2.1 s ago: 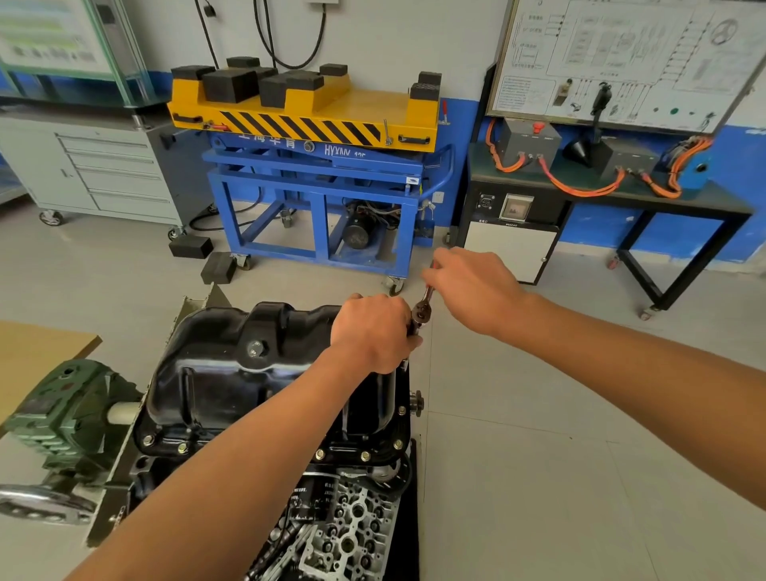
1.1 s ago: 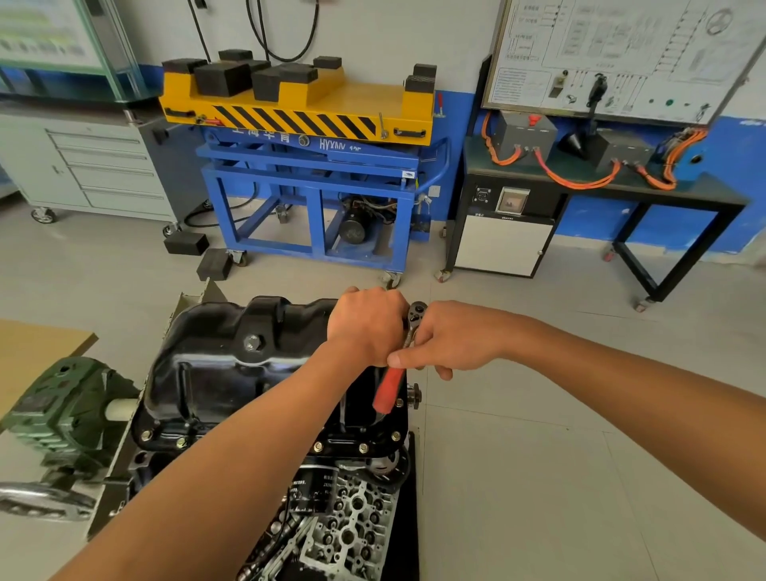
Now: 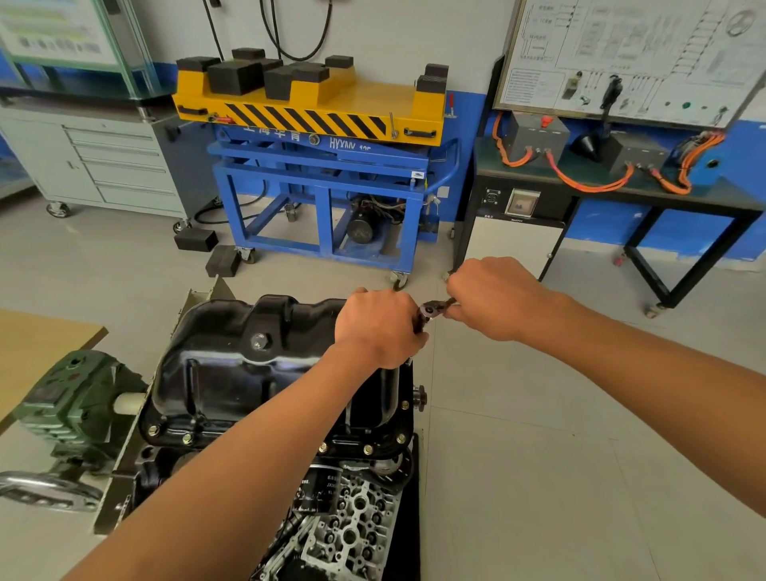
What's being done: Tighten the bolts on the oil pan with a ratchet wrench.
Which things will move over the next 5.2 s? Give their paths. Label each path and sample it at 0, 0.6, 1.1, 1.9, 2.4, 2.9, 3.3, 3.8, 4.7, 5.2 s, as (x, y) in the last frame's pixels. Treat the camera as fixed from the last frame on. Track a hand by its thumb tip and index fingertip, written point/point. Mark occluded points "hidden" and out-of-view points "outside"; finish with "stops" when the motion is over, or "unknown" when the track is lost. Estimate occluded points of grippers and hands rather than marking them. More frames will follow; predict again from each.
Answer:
red-handled ratchet wrench: (455, 303) (454, 310) (451, 316) (451, 338) (453, 348) (437, 415) (474, 391) (391, 316) (400, 409) (469, 390)
left hand: (425, 325)/(401, 330) (426, 320)/(398, 328) (423, 321)/(401, 326) (427, 357)/(415, 337) (423, 364)/(407, 343) (421, 376)/(417, 367) (421, 366)/(406, 375) (420, 368)/(400, 375) (409, 387)/(407, 367) (417, 367)/(410, 365)
right hand: (443, 303)/(469, 303) (424, 324)/(452, 323) (419, 320)/(446, 321) (411, 344)/(453, 353) (412, 351)/(459, 364) (409, 357)/(439, 376) (423, 374)/(450, 361) (425, 335)/(390, 345) (407, 371)/(412, 365) (445, 368)/(444, 363)

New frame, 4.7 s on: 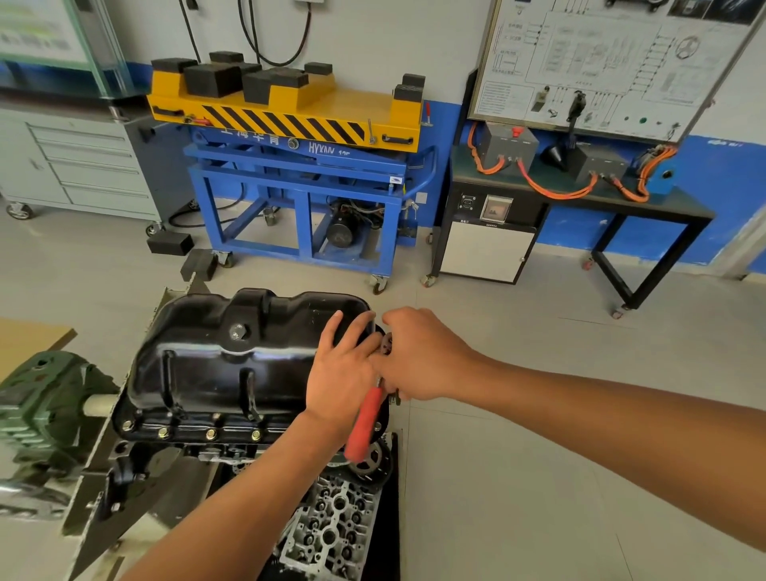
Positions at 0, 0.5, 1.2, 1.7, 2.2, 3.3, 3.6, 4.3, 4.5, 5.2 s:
red-handled ratchet wrench: (375, 395) (439, 375) (418, 343) (404, 399) (413, 341) (445, 377) (405, 402) (427, 395) (378, 303) (419, 345)
left hand: (384, 376)/(382, 357) (391, 355)/(385, 355) (393, 351)/(379, 356) (390, 359)/(386, 346) (392, 351)/(381, 352) (393, 356)/(381, 349) (389, 360)/(383, 351) (388, 363)/(381, 357) (390, 358)/(381, 356) (391, 356)/(382, 348)
right hand: (381, 357)/(385, 351) (416, 353)/(415, 348) (394, 349)/(402, 336) (368, 343)/(363, 317) (412, 336)/(399, 337) (384, 355)/(402, 346) (371, 332)/(402, 342) (407, 368)/(421, 369) (394, 337)/(379, 344) (389, 349)/(421, 352)

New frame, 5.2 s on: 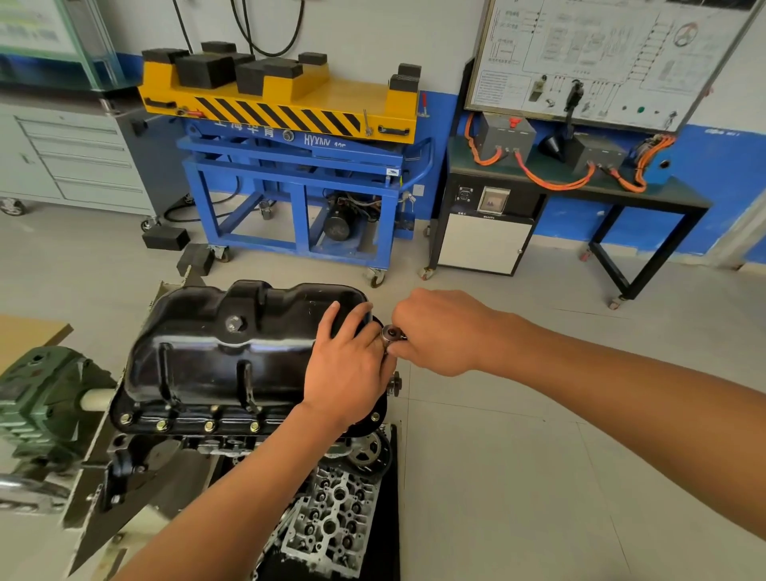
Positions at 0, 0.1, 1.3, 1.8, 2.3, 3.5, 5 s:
red-handled ratchet wrench: (416, 335) (439, 374) (374, 296) (413, 308) (364, 396) (412, 318) (408, 310)
left hand: (389, 346)/(379, 339) (389, 349)/(379, 341) (390, 347)/(374, 355) (389, 349)/(379, 347) (379, 367)/(376, 338) (390, 348)/(378, 345) (389, 352)/(378, 346)
right hand: (386, 339)/(418, 342) (382, 339)/(412, 345) (397, 328)/(363, 334) (418, 329)/(404, 340) (372, 343)/(382, 354) (405, 333)/(397, 335) (404, 340)/(389, 338)

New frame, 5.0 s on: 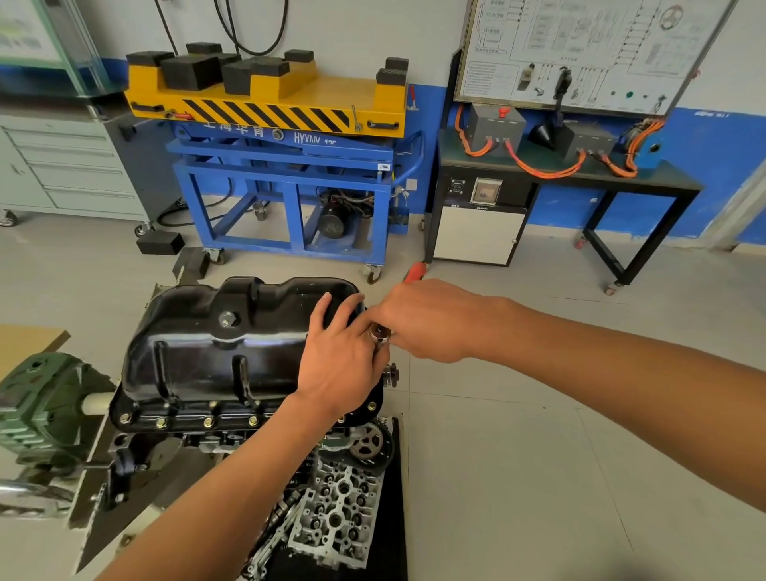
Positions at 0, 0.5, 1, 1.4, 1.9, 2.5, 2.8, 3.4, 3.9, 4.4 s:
red-handled ratchet wrench: (399, 300) (361, 385) (402, 323) (378, 289) (430, 361) (370, 379) (381, 379) (373, 290) (408, 326) (348, 380)
left hand: (382, 342)/(372, 337) (362, 357)/(367, 330) (383, 335)/(372, 339) (382, 337)/(366, 346) (382, 337)/(375, 331) (362, 358)/(367, 332) (369, 359)/(372, 336) (384, 338)/(362, 345) (384, 335)/(372, 331) (379, 347)/(375, 317)
right hand: (395, 328)/(381, 327) (363, 329)/(365, 327) (404, 320)/(389, 323) (396, 320)/(369, 323) (374, 327)/(388, 319) (369, 326)/(370, 324) (374, 332)/(385, 335) (400, 313)/(370, 324) (389, 326)/(398, 324) (337, 346)/(345, 299)

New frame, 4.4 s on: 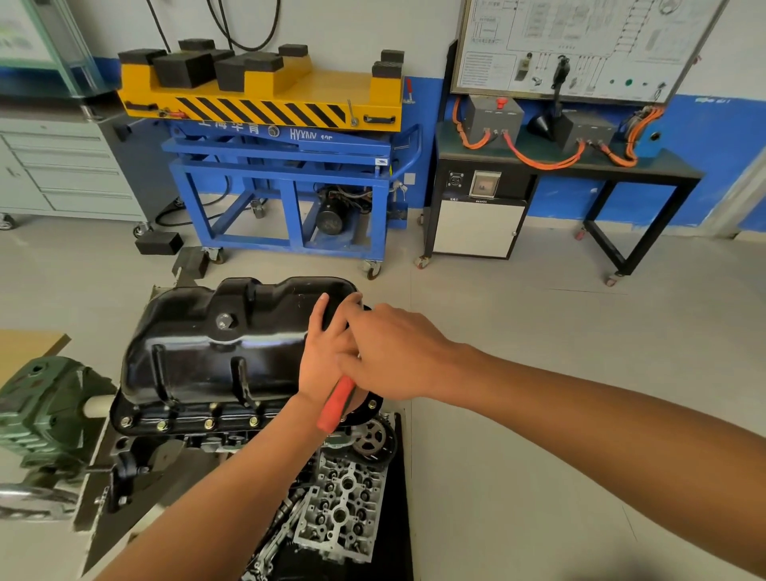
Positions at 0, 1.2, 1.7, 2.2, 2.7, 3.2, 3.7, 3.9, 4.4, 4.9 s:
red-handled ratchet wrench: (347, 380) (396, 294) (387, 379) (377, 382) (406, 314) (399, 299) (404, 321) (404, 333) (396, 349) (392, 296)
left hand: (378, 345)/(374, 315) (384, 335)/(367, 339) (375, 353)/(372, 340) (370, 363)/(369, 339) (382, 334)/(375, 330) (384, 333)/(370, 333) (383, 336)/(373, 333) (381, 337)/(372, 334) (372, 359)/(370, 335) (383, 335)/(371, 325)
right hand: (335, 346)/(343, 298) (406, 308)/(385, 302) (369, 351)/(367, 331) (360, 368)/(348, 330) (406, 299)/(387, 297) (386, 327)/(390, 321) (365, 317)/(405, 322) (379, 329)/(388, 331) (367, 318)/(384, 329) (379, 328)/(361, 308)

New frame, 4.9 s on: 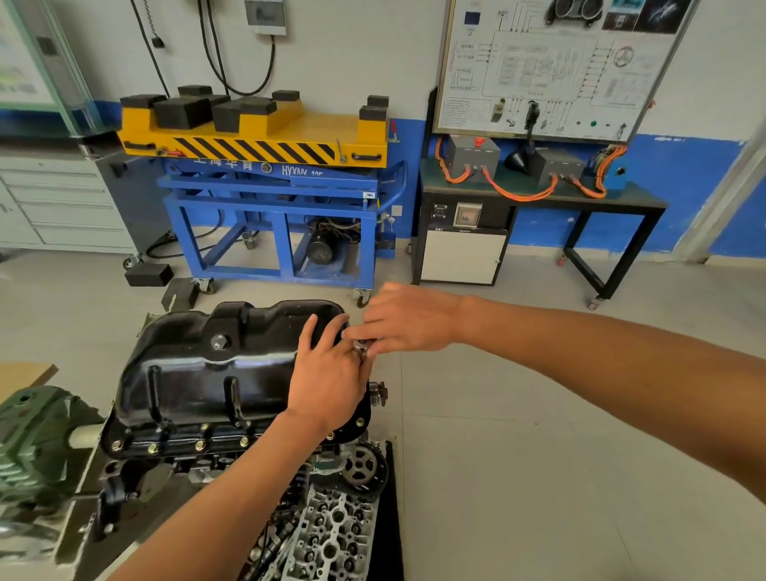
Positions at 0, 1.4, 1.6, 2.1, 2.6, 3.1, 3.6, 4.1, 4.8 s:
red-handled ratchet wrench: (377, 316) (392, 366) (391, 369) (381, 414) (356, 335) (406, 412) (327, 413) (388, 416) (375, 339)
left hand: (369, 352)/(358, 344) (367, 382)/(362, 391) (366, 384)/(356, 397) (363, 386)/(354, 399) (373, 384)/(355, 400) (368, 388)/(360, 397) (357, 397)/(362, 381) (361, 388)/(361, 391) (369, 390)/(351, 404)
right hand: (364, 345)/(348, 328) (357, 369)/(346, 347) (356, 370)/(348, 354) (345, 370)/(365, 388) (356, 356)/(359, 368) (359, 385)/(382, 378) (329, 385)/(344, 394) (358, 400)/(371, 391) (366, 375)/(367, 369)

